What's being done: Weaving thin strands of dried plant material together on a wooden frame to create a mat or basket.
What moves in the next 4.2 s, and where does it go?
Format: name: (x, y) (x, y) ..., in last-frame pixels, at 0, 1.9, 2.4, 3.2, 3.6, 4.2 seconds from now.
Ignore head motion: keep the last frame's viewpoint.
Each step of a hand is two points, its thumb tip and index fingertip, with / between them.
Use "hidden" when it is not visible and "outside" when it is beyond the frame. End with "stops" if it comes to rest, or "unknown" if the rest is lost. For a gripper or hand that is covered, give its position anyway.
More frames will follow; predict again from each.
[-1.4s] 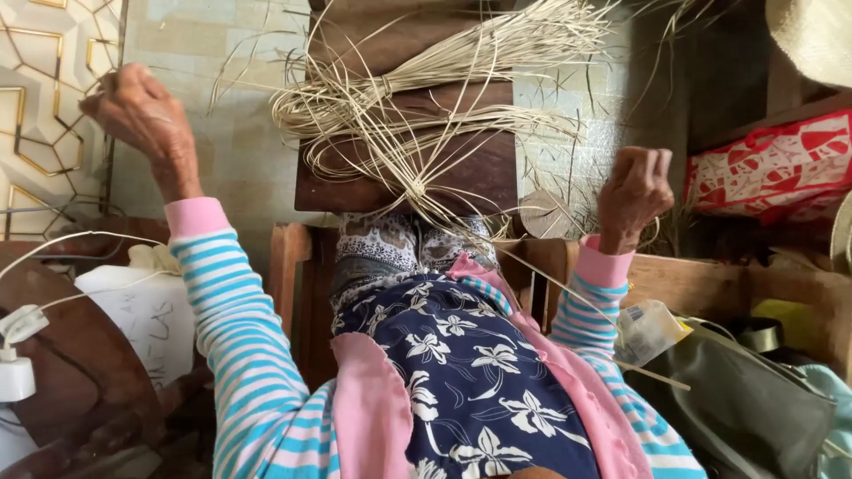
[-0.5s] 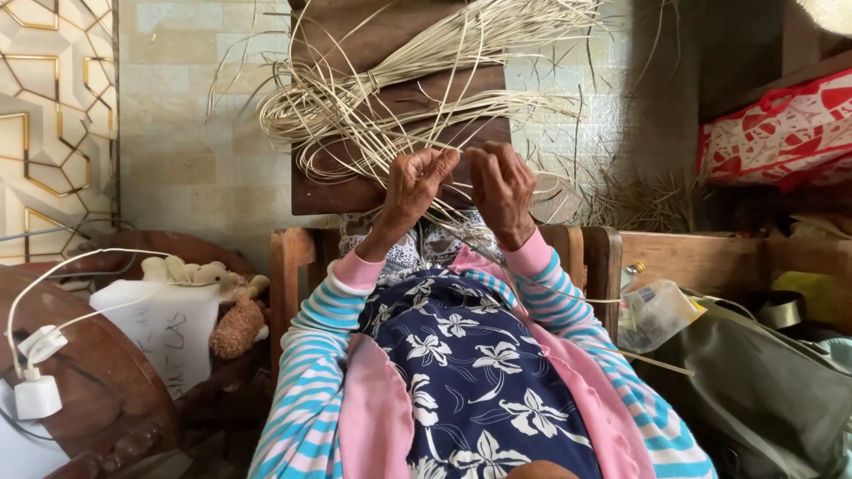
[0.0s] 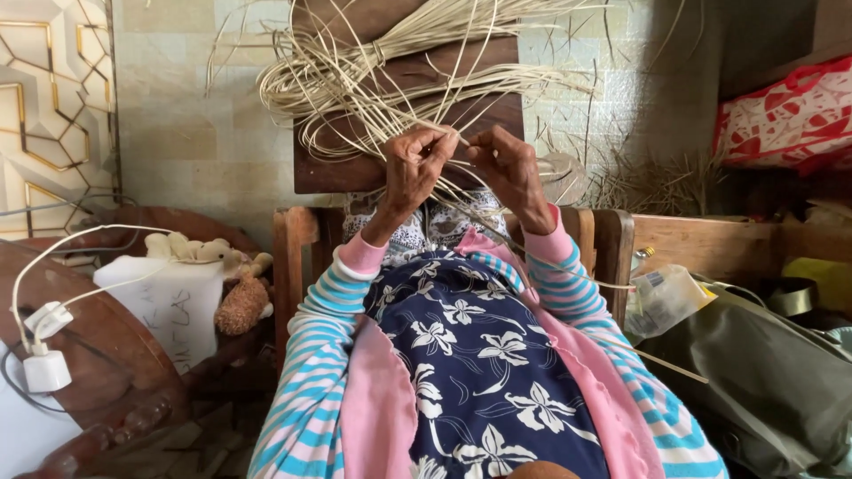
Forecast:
long thin straw strand: (463, 138) (447, 164) (462, 191) (498, 239) (503, 241) (521, 227)
right hand: (469, 149)/(469, 146) (529, 208)/(536, 216) (512, 212)/(519, 218) (434, 148)/(434, 150) (421, 144)/(426, 156) (400, 164)/(410, 160)

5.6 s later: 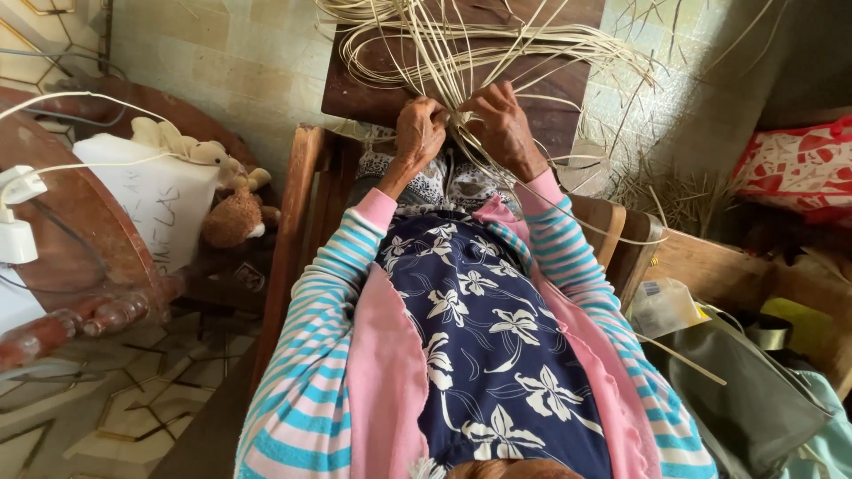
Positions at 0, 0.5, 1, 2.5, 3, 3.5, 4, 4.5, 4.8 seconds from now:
long thin straw strand: (575, 220) (532, 154) (533, 152) (548, 151) (732, 75) hidden hidden hidden hidden
left hand: (445, 113)/(443, 118) (444, 113)/(442, 113) (444, 113)/(441, 115) (460, 108)/(444, 120) (442, 111)/(437, 126) (447, 112)/(442, 113) (447, 111)/(452, 105) (439, 111)/(426, 118) (444, 102)/(435, 103)
right hand: (460, 120)/(460, 110) (447, 117)/(449, 120) (447, 119)/(449, 123) (450, 94)/(452, 99) (727, 75)/(723, 10) (455, 99)/(456, 102) (441, 82)/(445, 91) (466, 55)/(454, 61) (444, 127)/(437, 113)

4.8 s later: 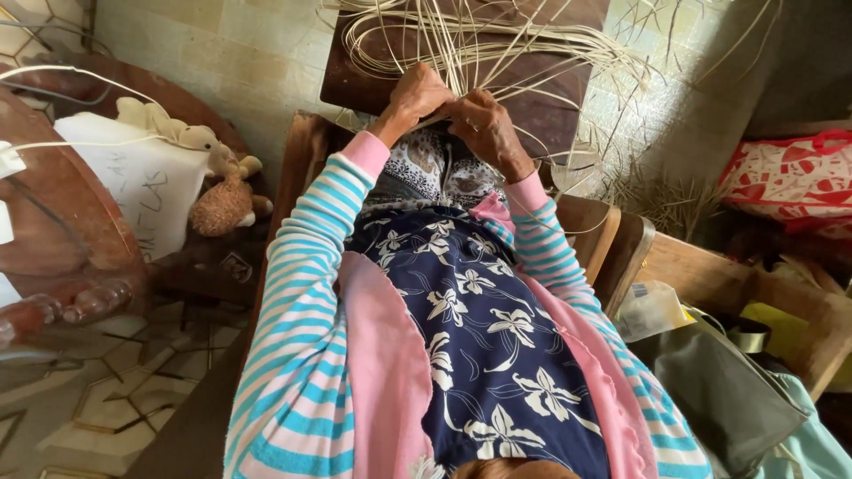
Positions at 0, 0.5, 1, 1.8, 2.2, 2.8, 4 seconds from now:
woven piece with radiating straw strands: (458, 104) (455, 98) (459, 103) (462, 103) (464, 105) (468, 109) (475, 111)
left hand: (449, 99)/(440, 100) (442, 99)/(438, 102) (450, 101)/(440, 108) (449, 96)/(444, 102) (455, 98)/(447, 104) (459, 102)/(455, 87) (340, 44)/(336, 45)
right hand: (451, 125)/(444, 110) (439, 115)/(446, 121) (457, 113)/(462, 110) (523, 170)/(514, 165) (707, 239)/(686, 226) (483, 189)/(485, 127) (482, 171)/(486, 140)

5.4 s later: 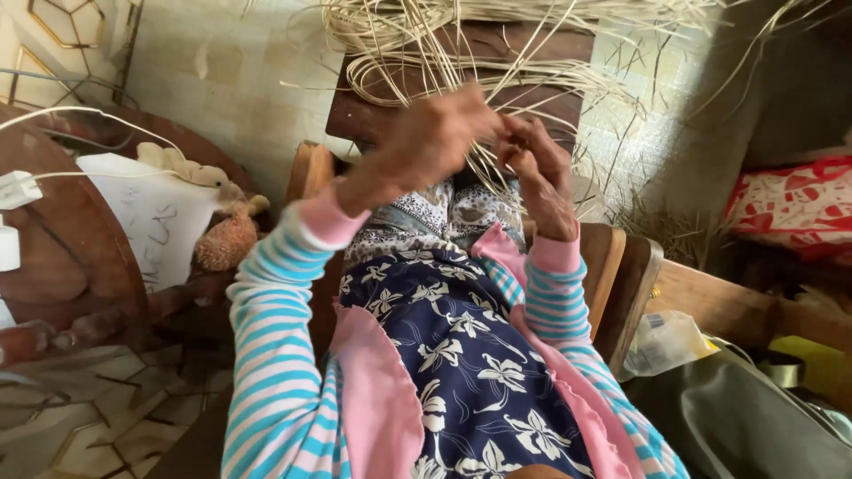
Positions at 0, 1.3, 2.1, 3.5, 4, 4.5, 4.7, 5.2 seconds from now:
long thin straw strand: (503, 130) (453, 122) hidden (524, 156) (514, 168) (503, 180) (446, 170) (495, 192)
left hand: (465, 109)/(487, 122) (311, 34)/(316, 59) (434, 83)/(433, 77) (326, 32)/(328, 58) (282, 83)/(288, 95) (482, 117)/(503, 126) outside (480, 176)/(501, 185)
right hand: (513, 152)/(499, 125) (615, 155)/(615, 160) (559, 173)/(536, 152) (660, 241)/(671, 224) (700, 196)/(728, 175) (487, 200)/(493, 196) (509, 238)/(512, 240) (495, 189)/(497, 201)

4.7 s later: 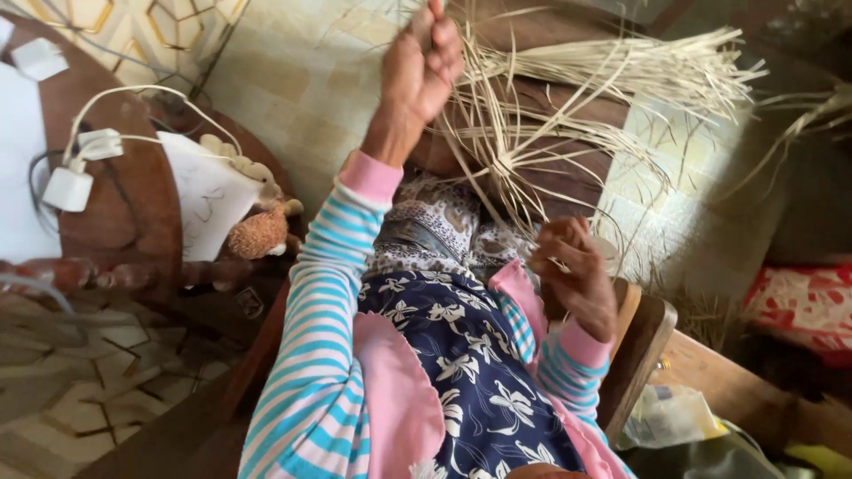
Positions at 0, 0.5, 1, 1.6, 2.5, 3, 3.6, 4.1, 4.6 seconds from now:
long thin straw strand: (479, 186) (519, 217) (453, 182) (480, 201) (473, 185) (483, 142) (545, 194) (539, 176) (503, 159)
left hand: (433, 17)/(441, 14) (508, 200)/(525, 215) (372, 35)/(387, 34) (355, 19)/(354, 32) (343, 15)/(343, 27) unknown
right hand: (527, 257)/(530, 259) (520, 213)/(520, 225) (540, 284)/(519, 261) (581, 319)/(537, 292) (563, 286)/(561, 285) (582, 234)/(586, 244) (549, 204)/(549, 208) (541, 185)/(542, 181) (511, 155)/(522, 157)

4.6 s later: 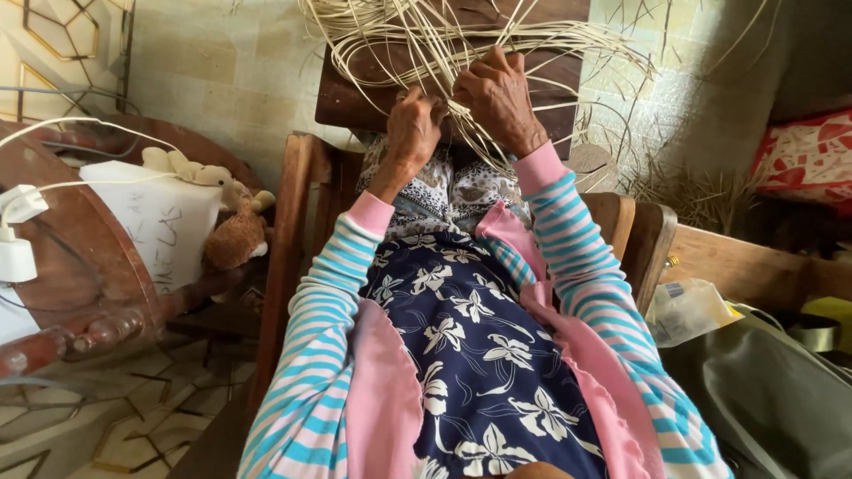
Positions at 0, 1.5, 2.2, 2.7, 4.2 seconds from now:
woven piece with radiating straw strands: (457, 109) (448, 111) (435, 107) (444, 109) (449, 113)
long thin straw strand: (446, 93) (356, 97) (355, 92) (357, 95) (381, 146)
right hand: (452, 87)/(465, 86) (458, 107)/(450, 98) (434, 104)/(430, 101) (446, 105)/(442, 105) (445, 147)/(444, 122)

